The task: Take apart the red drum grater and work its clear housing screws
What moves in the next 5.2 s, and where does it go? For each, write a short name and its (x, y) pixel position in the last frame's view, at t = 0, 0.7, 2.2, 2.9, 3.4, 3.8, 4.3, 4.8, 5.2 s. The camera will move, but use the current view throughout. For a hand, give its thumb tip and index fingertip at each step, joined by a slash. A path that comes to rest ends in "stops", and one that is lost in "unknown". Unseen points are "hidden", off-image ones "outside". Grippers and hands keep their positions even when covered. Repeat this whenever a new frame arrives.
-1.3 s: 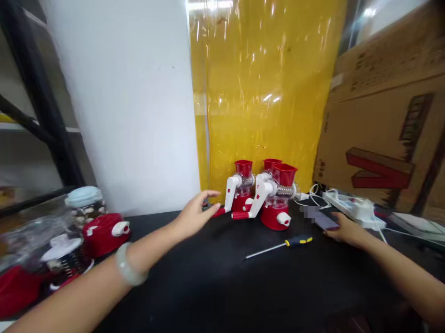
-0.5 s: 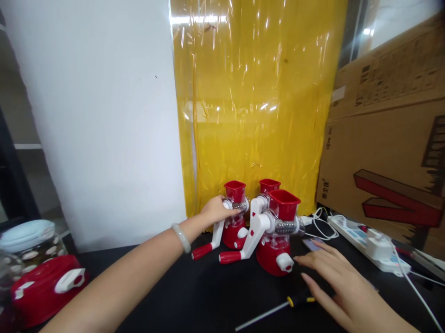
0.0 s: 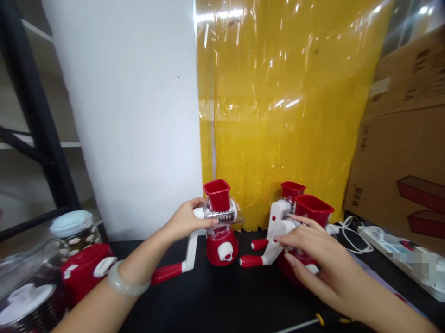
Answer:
red grater base with clear housing: (221, 235) (207, 241) (195, 247) (197, 243) (210, 263) (213, 268) stops
red food pusher: (217, 194) (217, 229) (229, 243) (233, 239) hidden hidden hidden hidden hidden
white crank with red grip: (191, 252) (200, 268) (158, 269) (163, 267) (169, 285) (173, 281) (178, 274) (177, 267) (178, 266)
perforated steel grating drum: (223, 216) (204, 240) (195, 230) (198, 229) (211, 243) (217, 245) stops
left hand: (218, 222)/(213, 206) (206, 261)/(208, 225) (190, 241)/(190, 220) (193, 238)/(192, 219) (205, 256)/(207, 229) (206, 250)/(209, 229) (203, 233)/(198, 240) (201, 236)/(199, 242) (198, 237)/(198, 242)
right hand: (290, 254)/(276, 244) (231, 250)/(228, 249) (226, 245)/(228, 235) (232, 242)/(232, 232) (218, 268)/(222, 212) (217, 265)/(220, 226) (237, 243)/(241, 231) (228, 245)/(234, 228) (228, 244)/(234, 229)

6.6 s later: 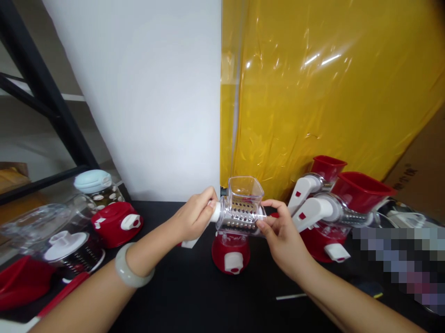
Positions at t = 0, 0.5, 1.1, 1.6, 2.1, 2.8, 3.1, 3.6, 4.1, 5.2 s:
red grater base with clear housing: (235, 235) (235, 235) (243, 235) (235, 242) (240, 247) stops
white crank with red grip: (193, 238) (193, 237) (178, 220) (180, 221) (181, 228) (179, 231) (176, 235) (177, 242) (179, 248) (185, 235)
perforated steel grating drum: (242, 217) (243, 218) (259, 215) (245, 220) (278, 226) (235, 174) (219, 197) (224, 208) (225, 214) (227, 217)
left hand: (216, 201)/(214, 210) (215, 204)/(214, 209) (190, 189)/(192, 196) (190, 183)/(192, 191) (192, 186)/(198, 198) (193, 182)/(198, 197) (199, 188)/(195, 201) (208, 202)/(197, 209) (212, 214)/(199, 219) (233, 280)/(219, 218)
right hand: (254, 217)/(260, 206) (255, 217)/(262, 208) (262, 213)/(272, 209) (260, 221)/(271, 211) (291, 211)/(294, 210) (236, 159)/(236, 156) (215, 184)/(215, 183) (218, 199)/(218, 197) (222, 205)/(222, 203) (239, 180)/(247, 163)

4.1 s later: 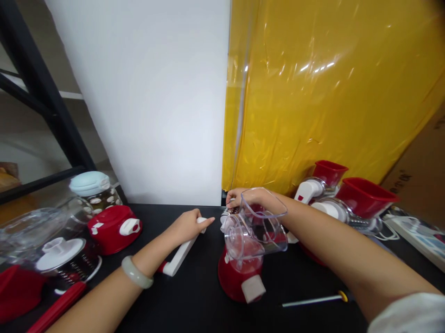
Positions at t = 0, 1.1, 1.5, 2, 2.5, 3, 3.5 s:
white crank with red grip: (180, 253) (186, 241) stops
left hand: (214, 218)/(201, 224) (242, 289)/(225, 223) (261, 280)/(236, 236) (259, 283)/(246, 242) (257, 281)/(245, 242) (256, 279)/(242, 237) (259, 282)/(243, 234)
right hand: (225, 209)/(224, 207) (254, 186)/(256, 168) (233, 207)/(244, 189) (240, 204)/(240, 196) (242, 208)/(239, 195) (241, 206)/(241, 190) unknown

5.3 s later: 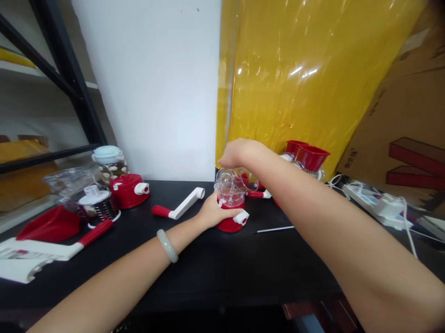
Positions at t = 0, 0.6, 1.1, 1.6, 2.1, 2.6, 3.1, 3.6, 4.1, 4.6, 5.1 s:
right hand: (220, 162)/(224, 158) (221, 162)/(224, 156) (220, 163)/(222, 158) (241, 160)/(252, 141) (228, 225)/(239, 221) (228, 221)/(244, 232) (253, 170)/(245, 185) (258, 164)/(250, 182) (258, 165)/(250, 183) stops

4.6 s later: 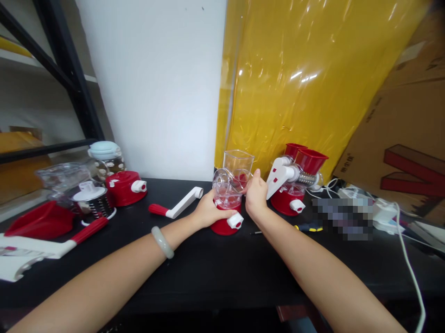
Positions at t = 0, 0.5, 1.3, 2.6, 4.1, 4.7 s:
left hand: (236, 213)/(230, 192) (236, 214)/(233, 192) (236, 214)/(232, 192) (236, 224)/(223, 188) (228, 221)/(221, 192) (227, 221)/(221, 189)
right hand: (259, 167)/(250, 185) (261, 167)/(251, 186) (252, 171)/(249, 188) (234, 193)/(250, 174) (241, 182)/(249, 181) (241, 185)/(251, 181)

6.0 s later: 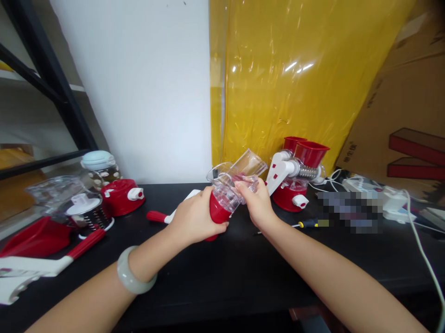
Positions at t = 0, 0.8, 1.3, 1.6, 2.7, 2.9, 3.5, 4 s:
red grater base with clear housing: (227, 196) (226, 200) (224, 201) (227, 197) (215, 197) stops
left hand: (227, 222)/(217, 194) (227, 233)/(220, 190) (227, 230)/(224, 190) (228, 225)/(222, 190) (227, 219)/(220, 193) (227, 218)/(222, 193) (225, 221)/(225, 195) (223, 222)/(223, 195)
right hand: (235, 182)/(244, 180) (227, 199)/(247, 185) (222, 213)/(238, 177) (221, 213)/(235, 179) (206, 193)/(224, 174) (208, 190)/(226, 174) (206, 194)/(224, 177) (204, 196)/(222, 177)

